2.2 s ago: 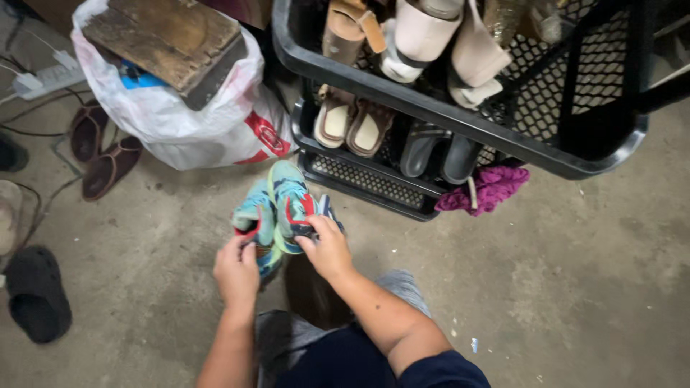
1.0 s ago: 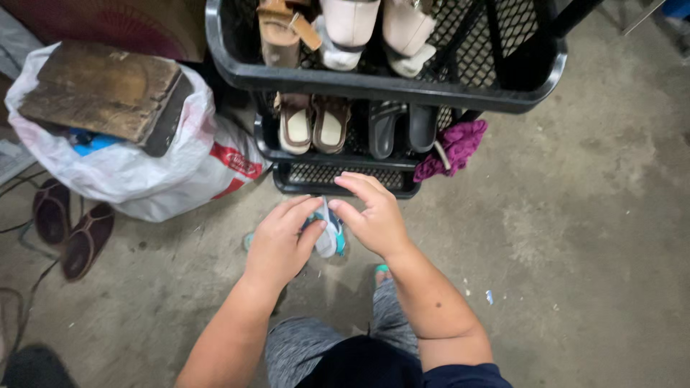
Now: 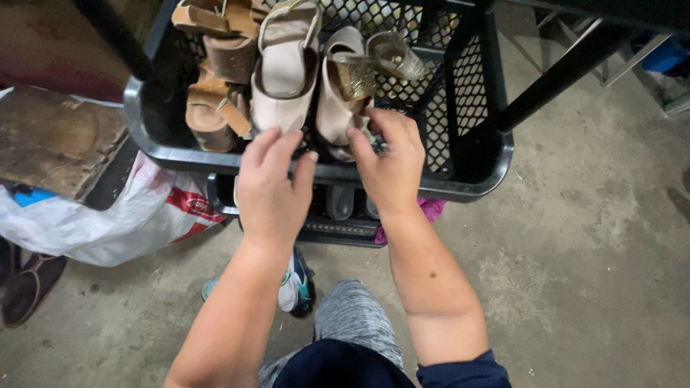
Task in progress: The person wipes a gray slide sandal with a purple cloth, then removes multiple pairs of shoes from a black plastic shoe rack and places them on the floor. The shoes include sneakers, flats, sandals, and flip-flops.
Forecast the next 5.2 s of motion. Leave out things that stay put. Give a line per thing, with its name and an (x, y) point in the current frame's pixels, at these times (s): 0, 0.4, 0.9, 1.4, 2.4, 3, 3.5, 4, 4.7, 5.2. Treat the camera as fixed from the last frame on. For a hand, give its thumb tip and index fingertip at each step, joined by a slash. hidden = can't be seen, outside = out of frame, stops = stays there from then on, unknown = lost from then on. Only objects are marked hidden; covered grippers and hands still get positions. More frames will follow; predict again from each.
gold glitter heeled sandal: (287, 45) (287, 45) (276, 53) (272, 58) (208, 43) (85, 174) (84, 302) (148, 292) (194, 285) (194, 285)
gold glitter heeled sandal: (375, 65) (375, 65) (361, 63) (357, 66) (323, 70) (229, 155) (173, 279) (198, 282) (223, 278) (223, 278)
left hand: (309, 155)/(295, 132) (299, 114)/(276, 82) (301, 90)/(273, 58) (297, 79)/(286, 58) (223, 87)/(199, 63) (110, 299)/(64, 297) (79, 352)/(63, 351) (159, 329)/(146, 322) (266, 230)/(262, 213) (294, 176)/(281, 158)
right hand: (353, 131)/(370, 110) (351, 92)/(368, 58) (342, 87)/(355, 38) (343, 82)/(345, 48) (303, 124)/(318, 88) (218, 279)/(198, 283) (167, 360)/(144, 348) (193, 333)/(171, 315) (272, 224)/(281, 204) (321, 173)/(337, 154)

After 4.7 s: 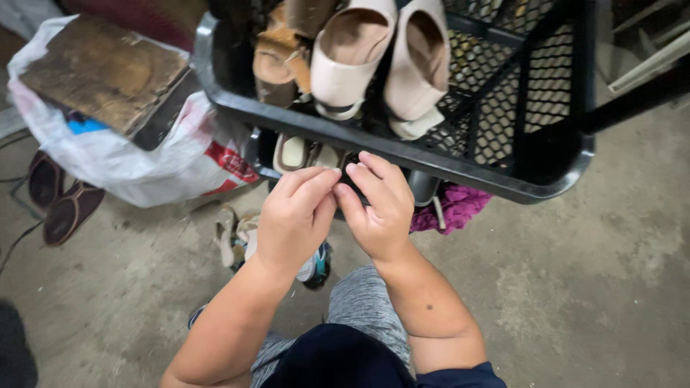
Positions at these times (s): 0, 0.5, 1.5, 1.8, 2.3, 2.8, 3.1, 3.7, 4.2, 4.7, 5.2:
pale pink pointed pump: (351, 52) (351, 52) (342, 45) (344, 38) (301, 38) (167, 115) (106, 166) (150, 255) (158, 278) (200, 270) (200, 270)
pale pink pointed pump: (418, 59) (418, 59) (414, 54) (417, 49) (394, 43) (280, 95) (199, 133) (191, 229) (190, 246) (241, 286) (241, 286)
left hand: (333, 190)/(335, 171) (372, 139)/(368, 116) (345, 109)/(338, 65) (344, 112)/(333, 70) (309, 136)/(279, 111) (213, 232)/(146, 256) (173, 270)/(93, 298) (175, 290)/(122, 289) (180, 304)/(134, 306) (221, 268)/(203, 245) (319, 181)/(310, 160)
right hand: (337, 186)/(353, 166) (397, 142)/(421, 124) (394, 121)/(421, 81) (396, 122)/(423, 87) (368, 146)/(394, 126) (290, 217)/(291, 220) (234, 248)/(227, 248) (208, 286)/(186, 264) (207, 295)/(183, 281) (211, 262)/(202, 248) (328, 177)/(341, 159)

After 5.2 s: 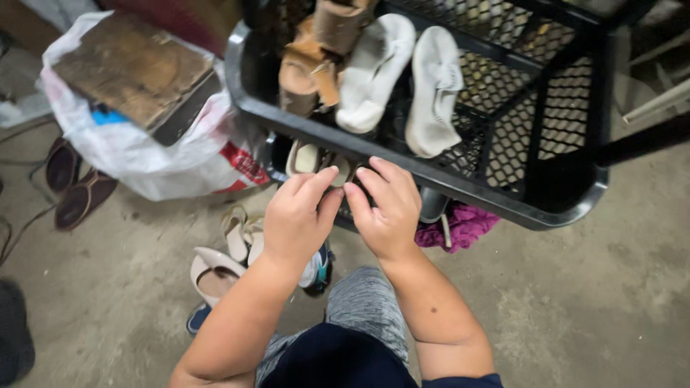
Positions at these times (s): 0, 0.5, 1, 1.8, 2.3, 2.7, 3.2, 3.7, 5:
white canvas shoe: (373, 72) (373, 72) (383, 65) (392, 47) (324, 71) (182, 124) (138, 208) (215, 250) hidden
white canvas shoe: (434, 92) (434, 92) (430, 89) (449, 65) (406, 81) (288, 112) (215, 183) (239, 236) hidden
left hand: (339, 189)/(333, 169) (381, 138)/(372, 106) (379, 133)/(373, 89) (379, 125)/(376, 105) (322, 170)/(311, 157) (209, 233)/(186, 235) (165, 277)/(148, 274) (231, 277)/(216, 257) (390, 127)/(390, 96)
right hand: (349, 186)/(363, 170) (414, 151)/(458, 116) (412, 152)/(435, 121) (422, 150)/(440, 132) (369, 181)/(395, 164) (274, 231)/(287, 215) (213, 278)/(221, 257) (242, 285)/(240, 261) (410, 144)/(430, 111)

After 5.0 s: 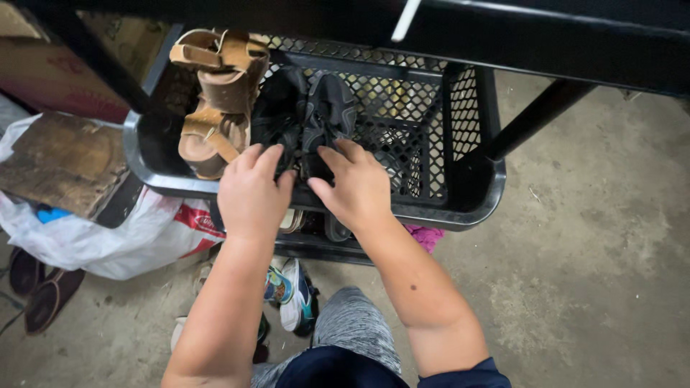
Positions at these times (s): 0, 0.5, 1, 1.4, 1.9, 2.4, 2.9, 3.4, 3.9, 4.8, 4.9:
black strap shoe: (277, 116) (278, 114) (274, 116) (275, 115) (269, 106) (156, 159) (86, 258) (169, 294) (190, 300) stops
black strap shoe: (328, 121) (328, 118) (326, 119) (327, 115) (337, 108) (254, 145) (157, 223) (204, 274) hidden hidden hidden
left hand: (289, 172)/(277, 145) (281, 177)/(276, 138) (280, 176)/(282, 141) (285, 172)/(280, 142) (280, 180)/(272, 158) (184, 291)/(162, 303) (111, 386)/outside (166, 385)/(143, 363) (192, 290)/(173, 273) (227, 174)/(193, 145) (228, 175)/(195, 142)
right hand: (313, 184)/(323, 149) (317, 184)/(323, 139) (321, 174)/(323, 153) (325, 166)/(330, 145) (332, 171)/(350, 157) (256, 271)/(265, 270) (175, 344)/(162, 337) (187, 354)/(181, 329) (199, 266)/(205, 245) (240, 131)/(251, 102) (237, 129)/(248, 94)

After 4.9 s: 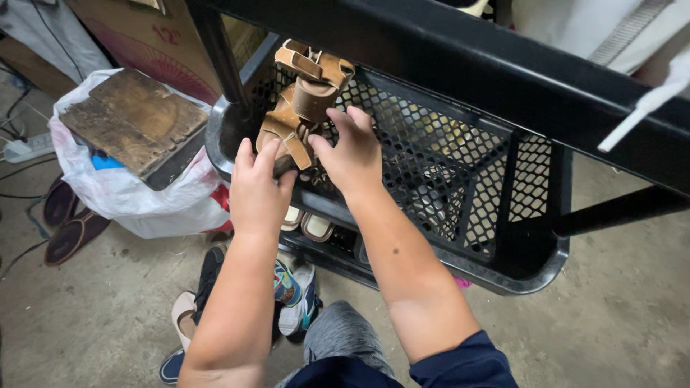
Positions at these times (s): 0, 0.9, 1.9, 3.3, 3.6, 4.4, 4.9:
tan block-heel sandal: (284, 135) (282, 135) (258, 112) (220, 288) (229, 292) stops
tan block-heel sandal: (315, 80) (308, 78) (329, 105) (226, 323) (255, 347) (299, 350) (299, 350)
left hand: (291, 177)/(274, 140) (289, 174)/(273, 135) (240, 192)/(227, 170) (183, 344)/(178, 325) (229, 352)/(231, 328) (307, 325)/(307, 310) (363, 288)/(359, 278)
right hand: (313, 139)/(332, 109) (305, 118)/(291, 96) (320, 182)/(303, 170) (198, 368)/(193, 363) (229, 370)/(230, 363) (345, 313)/(351, 308) (401, 284)/(405, 282)

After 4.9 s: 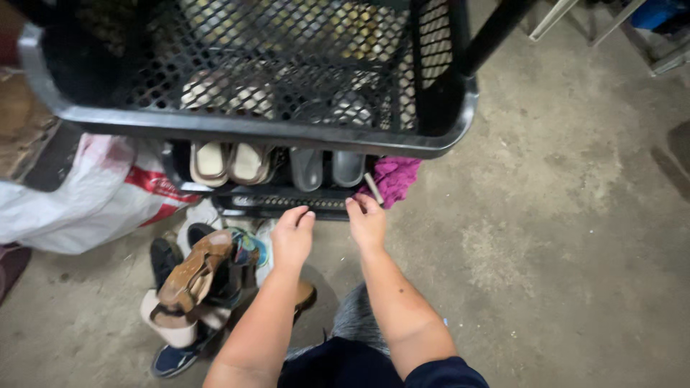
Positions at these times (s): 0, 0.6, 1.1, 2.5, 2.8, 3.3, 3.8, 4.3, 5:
gray slide with white stripes: (307, 164) (301, 166) (301, 166) (201, 262) (212, 282) (224, 326) (211, 331) (193, 339) hidden
gray slide with white stripes: (348, 162) (343, 164) (341, 165) (253, 252) (257, 279) (268, 299) stops
left hand: (310, 213)/(304, 206) (301, 195)/(283, 186) (306, 190)/(286, 182) (213, 305)/(214, 294) (215, 324)/(213, 311) (223, 320)/(214, 309) (227, 297)/(221, 282) (202, 274)/(199, 257) (200, 208)/(195, 196)
right hand: (349, 199)/(354, 196) (345, 178)/(347, 186) (342, 184)/(344, 188) (261, 301)/(261, 296) (259, 322)/(259, 320) (261, 321)/(273, 313) (254, 295)/(261, 283) (244, 256)/(252, 242) (248, 198)/(254, 194)

